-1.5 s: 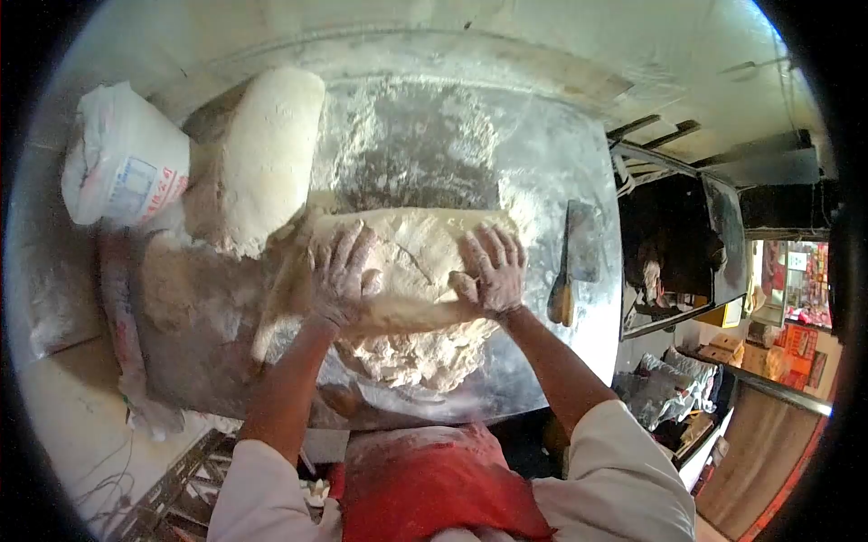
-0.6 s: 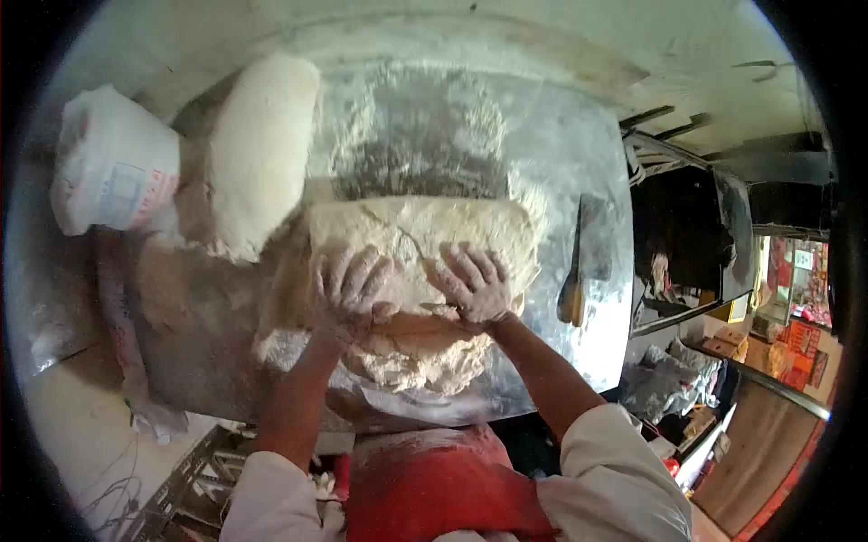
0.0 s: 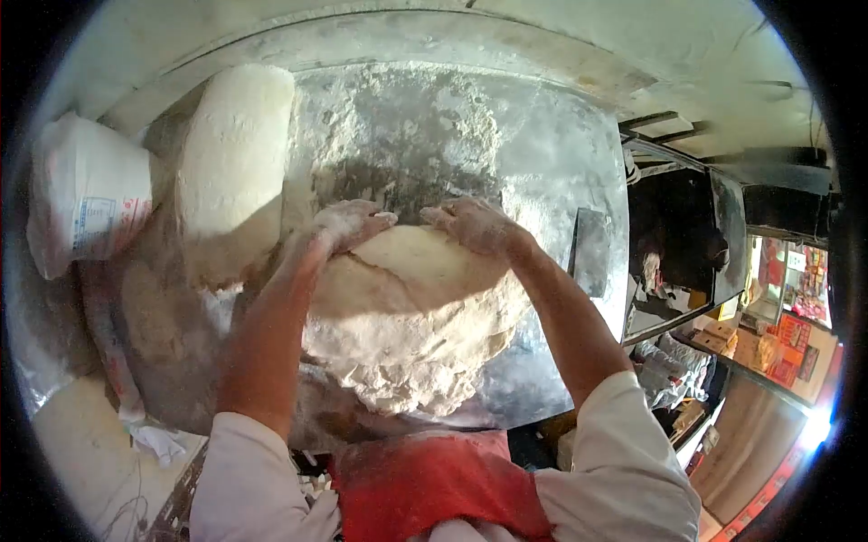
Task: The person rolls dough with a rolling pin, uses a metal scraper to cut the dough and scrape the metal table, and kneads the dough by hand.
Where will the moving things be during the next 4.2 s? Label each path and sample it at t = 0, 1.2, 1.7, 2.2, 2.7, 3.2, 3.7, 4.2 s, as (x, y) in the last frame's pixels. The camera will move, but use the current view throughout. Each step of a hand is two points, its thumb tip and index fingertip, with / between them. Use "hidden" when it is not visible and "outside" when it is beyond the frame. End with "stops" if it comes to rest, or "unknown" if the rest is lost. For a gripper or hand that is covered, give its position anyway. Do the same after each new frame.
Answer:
large rough dough slab: (414, 305) (422, 407) (416, 404) (418, 394) stops
left hand: (377, 218)/(381, 209) (405, 443)/(401, 421) (411, 461)/(406, 438) (306, 338)/(287, 313) (369, 276)/(350, 231) (352, 253)/(322, 219) (342, 255)/(320, 224) (337, 252)/(315, 229)
right hand: (432, 234)/(425, 212) (445, 428)/(457, 396) (432, 452)/(450, 421) (537, 366)/(555, 343) (516, 242)/(559, 221) (506, 200)/(522, 168) (421, 226)/(412, 190) (367, 272)/(344, 249)

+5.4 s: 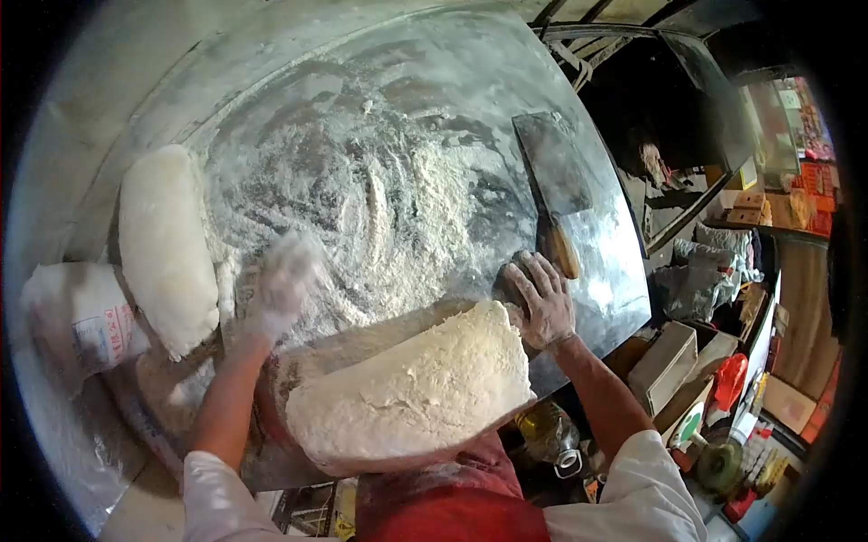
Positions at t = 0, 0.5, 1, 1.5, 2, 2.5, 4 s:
large rough dough slab: (411, 393) (411, 393) (411, 393) (411, 393) (411, 393) (403, 403) (342, 177)
left hand: (306, 260)/(314, 247) (414, 170)/(420, 163) (269, 239)/(272, 211) (246, 289)/(242, 275) (286, 452)/(291, 437) (361, 458)/(381, 433) (347, 311)/(314, 266)
right hand: (510, 305)/(511, 267) (514, 300)/(518, 263) (516, 300)/(520, 262) (521, 297)/(525, 263) (521, 295)/(527, 263) (468, 448)/(448, 409) (558, 248)/(570, 198)

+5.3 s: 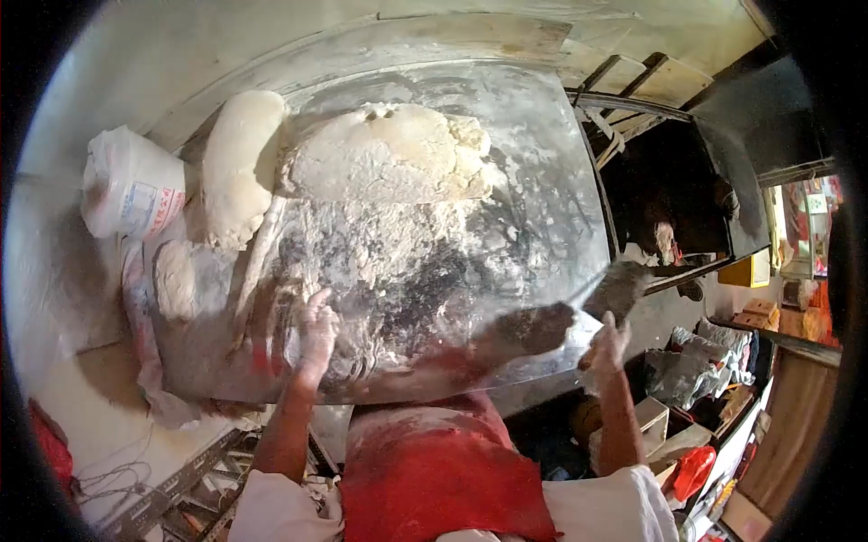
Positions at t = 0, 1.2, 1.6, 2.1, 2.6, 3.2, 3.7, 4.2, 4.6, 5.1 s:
metal cleaver scraper with wooden handle: (614, 295) (321, 311) (360, 359) (357, 390) (361, 405) (272, 409) (273, 341) (286, 327) (284, 296) (326, 279)
floury wooden rolling pin: (256, 271) (228, 297) (230, 301) (225, 297) (229, 307) (170, 327) (159, 338) (166, 328) (174, 332) (181, 333)
left hand: (331, 307)/(333, 297) (211, 342)/(203, 322) (213, 345)/(202, 326) (210, 344)/(201, 327) (208, 349)/(199, 330) (187, 374)/(179, 364) (186, 384)/(179, 376) (184, 373)/(180, 364) (196, 377)/(185, 367) (200, 378)/(193, 370)
right hand: (605, 313)/(611, 311) (315, 348)/(331, 338) (338, 388)/(351, 383) (331, 416)/(346, 412) (338, 426)/(348, 421) (291, 428)/(284, 413) (293, 362)/(293, 353) (314, 356)/(316, 352) (306, 341)/(311, 336) (345, 321)/(351, 313)

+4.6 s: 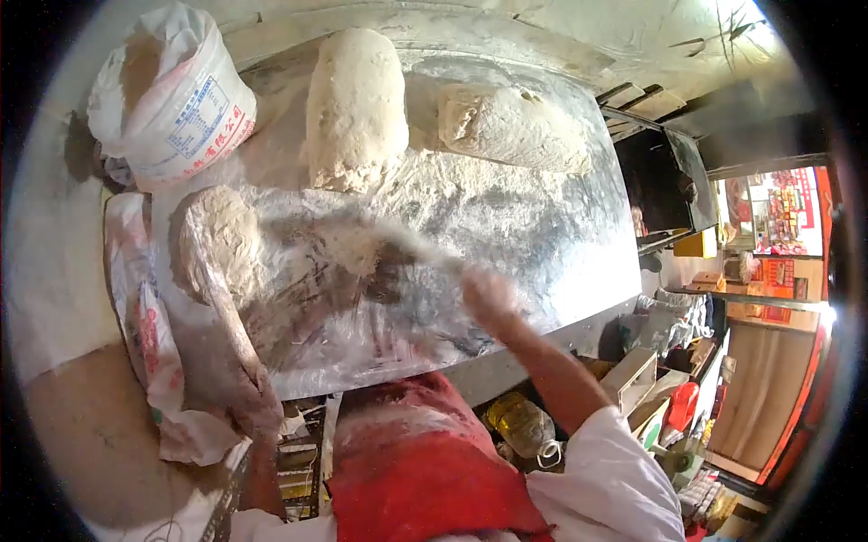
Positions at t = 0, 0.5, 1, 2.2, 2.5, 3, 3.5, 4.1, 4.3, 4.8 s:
metal cleaver scraper with wooden handle: (414, 247) (455, 231) (480, 231) (539, 231) (519, 274) (467, 285) (513, 295) (541, 299) (600, 266) (562, 256)
floury wooden rolling pin: (228, 312) (226, 316) (252, 307) (327, 367) (331, 350) (282, 382) (365, 305) (361, 304) (377, 297) (369, 280)
left hand: (264, 374)/(242, 363) (262, 376)/(241, 369) (280, 366)/(261, 354) (396, 407)/(375, 405) (389, 391)/(373, 371) (356, 410)/(331, 406) (366, 372)/(344, 358) (365, 376)/(341, 362) (391, 371)/(374, 368) (355, 347)/(391, 341)
right hand: (465, 287)/(465, 283) (494, 265)/(495, 259) (519, 267)/(519, 260) (583, 256)/(580, 257) (564, 298)/(562, 295) (513, 336)/(514, 328) (542, 344)/(541, 337) (563, 337)/(561, 341) (612, 305)/(614, 298) (600, 295)/(605, 272)

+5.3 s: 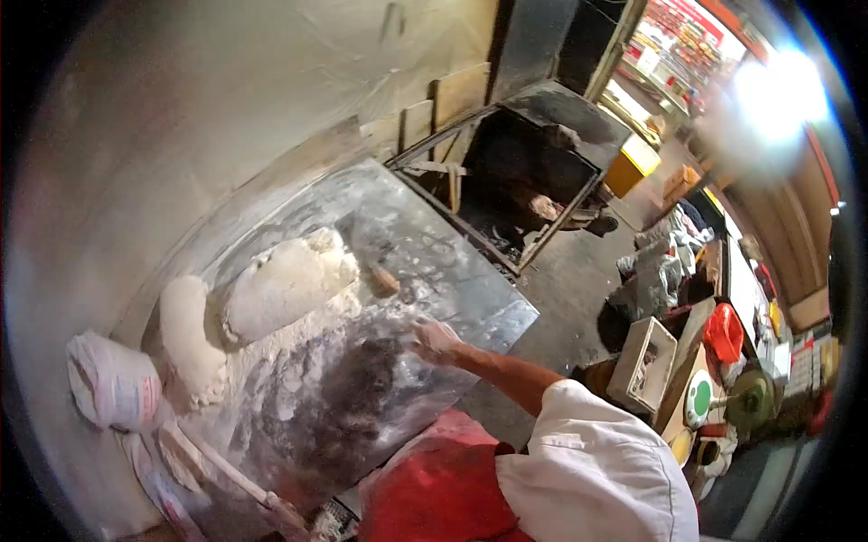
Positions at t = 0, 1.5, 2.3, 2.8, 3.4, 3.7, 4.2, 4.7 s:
large rough dough slab: (287, 285) (301, 309) (306, 341) (307, 337) (301, 324) (302, 330) (303, 333) (308, 341)
floury wooden rolling pin: (228, 470) (215, 449) stops
left hand: (271, 494)/(269, 496) (239, 307)/(240, 328) (315, 409)/(296, 398) (295, 342)/(277, 318) (319, 361)/(309, 340) (319, 362)/(307, 341) (334, 377)/(322, 358) (353, 400)/(340, 382)
right hand: (409, 346)/(403, 331) (352, 310)/(351, 300) (338, 370)/(356, 350) (302, 336)/(308, 322) (276, 321)/(266, 303) (277, 322)/(268, 305) (291, 349)/(280, 326) (298, 381)/(285, 361)

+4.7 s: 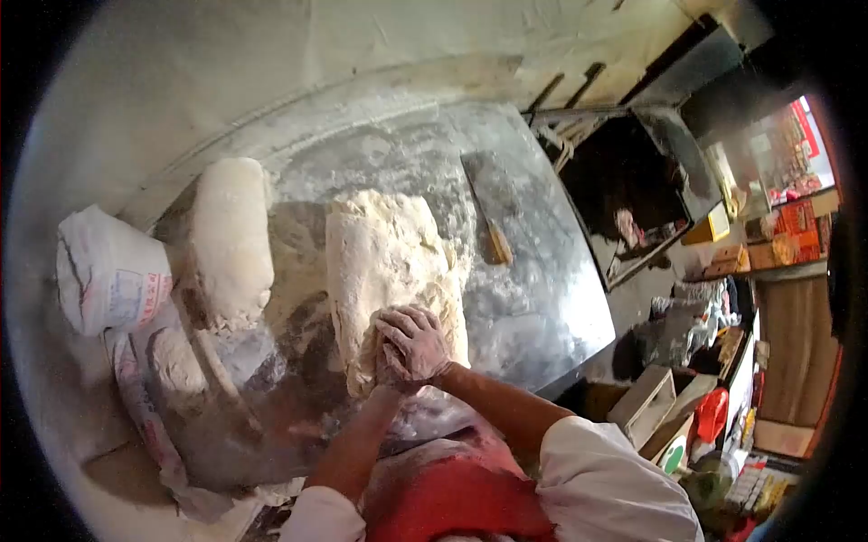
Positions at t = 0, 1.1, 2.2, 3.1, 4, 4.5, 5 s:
large rough dough slab: (393, 287) (386, 270) (386, 283) (377, 277) (375, 281) (381, 260) (382, 263)
left hand: (415, 363)/(408, 340) (430, 297)/(431, 292) (432, 344)/(426, 332) (394, 336)/(386, 328) (384, 246)/(378, 236) (391, 213)/(383, 205) (404, 237)/(398, 232)
right hand: (390, 348)/(379, 319) (404, 252)/(404, 242) (391, 347)/(396, 337) (342, 331)/(342, 319) (338, 220)/(344, 225) (367, 184)/(365, 179) (373, 207)/(373, 198)

